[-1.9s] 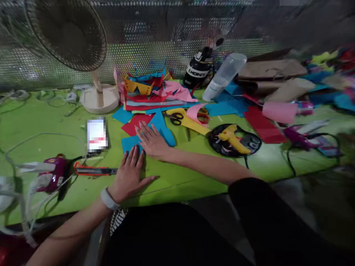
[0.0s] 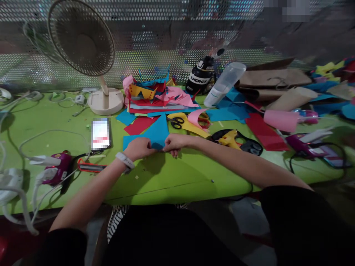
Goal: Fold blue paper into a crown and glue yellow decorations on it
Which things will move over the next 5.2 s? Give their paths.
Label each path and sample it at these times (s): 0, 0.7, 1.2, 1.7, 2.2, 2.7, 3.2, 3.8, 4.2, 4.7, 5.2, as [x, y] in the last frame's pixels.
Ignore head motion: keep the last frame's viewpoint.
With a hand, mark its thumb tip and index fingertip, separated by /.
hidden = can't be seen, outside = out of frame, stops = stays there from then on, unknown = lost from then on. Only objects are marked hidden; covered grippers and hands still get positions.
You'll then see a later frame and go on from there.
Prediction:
large blue paper sheet: [155, 133] [153, 137] [152, 135] [152, 135] [152, 135] [152, 135] [152, 135] [152, 135] [152, 135] [154, 138] [156, 142]
yellow paper strip: [190, 126] [190, 126] [190, 126] [190, 126] [190, 126] [190, 126] [189, 120] [204, 89] [202, 96] [207, 105] [207, 105]
left hand: [157, 151]/[149, 153] [152, 154]/[139, 156] [126, 157]/[112, 160] [159, 164]/[157, 143] [158, 164]/[156, 144] [158, 164]/[156, 145] [158, 164]/[156, 145] [158, 164]/[156, 145] [158, 164]/[156, 144] [157, 164]/[158, 148] [160, 174]/[163, 158]
right hand: [157, 154]/[169, 151] [158, 153]/[169, 152] [158, 154]/[169, 152] [157, 154]/[169, 152] [179, 150]/[185, 152] [198, 118]/[201, 122] [203, 124]/[202, 124] [210, 82]/[207, 87] [195, 111]/[189, 100] [187, 118]/[183, 116] [183, 121]/[179, 118]

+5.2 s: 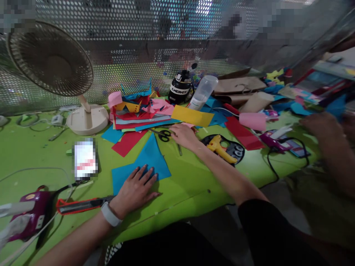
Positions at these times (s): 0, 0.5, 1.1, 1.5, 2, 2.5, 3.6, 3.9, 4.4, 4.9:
yellow paper strip: [192, 116] [182, 115] [163, 134] [161, 130] [185, 103] [186, 116] stops
orange utility knife: [83, 205] [83, 205] [83, 205] [83, 205] [83, 205] [83, 205] [74, 209] [120, 146] [168, 137] [176, 143]
left hand: [158, 195]/[158, 176] [158, 194]/[157, 173] [157, 194]/[157, 172] [157, 193]/[158, 174] [157, 193]/[157, 173] [158, 198]/[160, 180] [162, 198]/[159, 177] [162, 199]/[161, 177] [159, 194]/[157, 173] [158, 192]/[157, 168]
right hand: [172, 134]/[168, 130] [183, 121]/[184, 109] [149, 144]/[142, 141] [161, 136]/[155, 133] [196, 108]/[192, 97] [170, 129]/[163, 125] [87, 214]/[87, 202] [119, 152]/[117, 130] [163, 139]/[160, 132] [174, 147]/[169, 136]

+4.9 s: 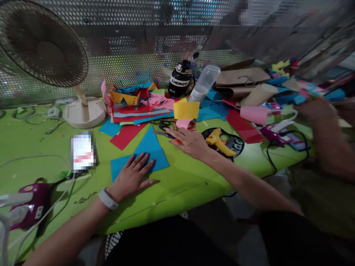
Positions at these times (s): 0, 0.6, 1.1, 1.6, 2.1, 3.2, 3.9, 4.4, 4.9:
orange utility knife: [173, 136] [176, 146] [181, 155] [185, 157] [185, 160] [188, 158] [184, 158] [179, 160] [180, 159]
left hand: [155, 184]/[155, 161] [150, 182]/[151, 159] [150, 182]/[151, 160] [151, 181]/[152, 159] [152, 183]/[152, 159] [145, 165]/[148, 154] [141, 166]/[144, 154] [141, 166]/[145, 154] [145, 164]/[148, 153]
right hand: [171, 140]/[167, 129] [173, 148]/[169, 142] [178, 156]/[173, 149] [173, 160]/[170, 154] [175, 161]/[171, 156] [178, 159]/[172, 153] [173, 160]/[169, 153] [168, 161]/[165, 155] [170, 160]/[166, 155]

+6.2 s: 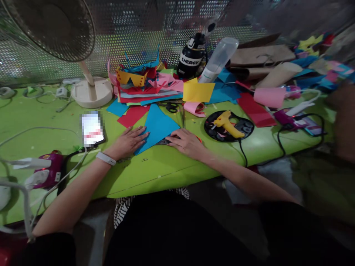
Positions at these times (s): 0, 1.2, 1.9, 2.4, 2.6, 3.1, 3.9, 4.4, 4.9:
large blue paper sheet: [156, 127] [155, 127] [156, 127] [154, 129] [153, 129] [153, 134] stops
orange utility knife: [179, 141] [170, 145] [164, 149] [174, 110] [178, 109] [181, 111] stops
blue paper offcut: hidden hidden hidden hidden hidden [142, 122] [136, 102] [116, 115] [117, 113]
stack of colored paper sheets: [151, 94] [151, 94] [151, 94] [151, 94] [151, 94] [151, 94] [151, 94] [151, 94] [143, 92]
left hand: [144, 142]/[149, 134] [139, 144]/[146, 136] [139, 144]/[145, 136] [137, 143]/[145, 134] [140, 146]/[139, 128] [133, 135]/[131, 120] [139, 135]/[134, 119] [115, 118]/[108, 113] [118, 116]/[111, 111]
right hand: [169, 144]/[165, 139] [160, 148]/[156, 144] [154, 153]/[151, 149] [168, 111]/[167, 108] [168, 107]/[167, 106] [154, 120]/[151, 113] unknown

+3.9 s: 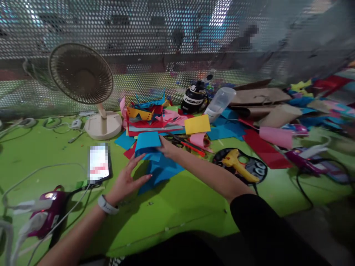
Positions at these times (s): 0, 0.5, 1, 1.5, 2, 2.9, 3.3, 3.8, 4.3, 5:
large blue paper sheet: [162, 170] [162, 170] [162, 170] [162, 170] [160, 160] [155, 168] [154, 159] [158, 173] [167, 175] [166, 172]
blue paper offcut: [148, 144] [127, 149] [128, 147] [133, 135] [140, 145] stops
left hand: [148, 174]/[144, 155] [125, 152]/[118, 145] [128, 150]/[122, 143] [137, 136]/[134, 132] [141, 152]/[139, 142] unknown

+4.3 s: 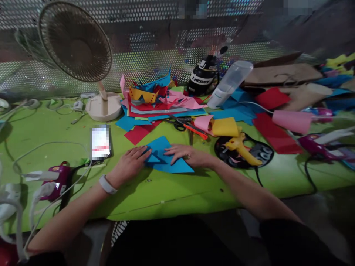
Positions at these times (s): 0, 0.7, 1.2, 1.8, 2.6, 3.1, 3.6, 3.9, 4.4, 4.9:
large blue paper sheet: [165, 156] [164, 152] [158, 151] [157, 151] [154, 151] [154, 152] [156, 152] stops
left hand: [143, 161]/[151, 150] [148, 169]/[155, 164] [152, 169]/[152, 168] [150, 164]/[144, 165] [169, 183]/[162, 159] [171, 188]/[161, 158] [170, 186]/[165, 159] unknown
right hand: [173, 161]/[168, 165] [175, 150]/[171, 150] [164, 169]/[162, 166] [161, 162]/[167, 162] [163, 163]/[168, 162] [162, 163]/[168, 163] [174, 159]/[181, 160] [180, 156]/[188, 158] [180, 155]/[189, 156] [188, 151]/[196, 154]

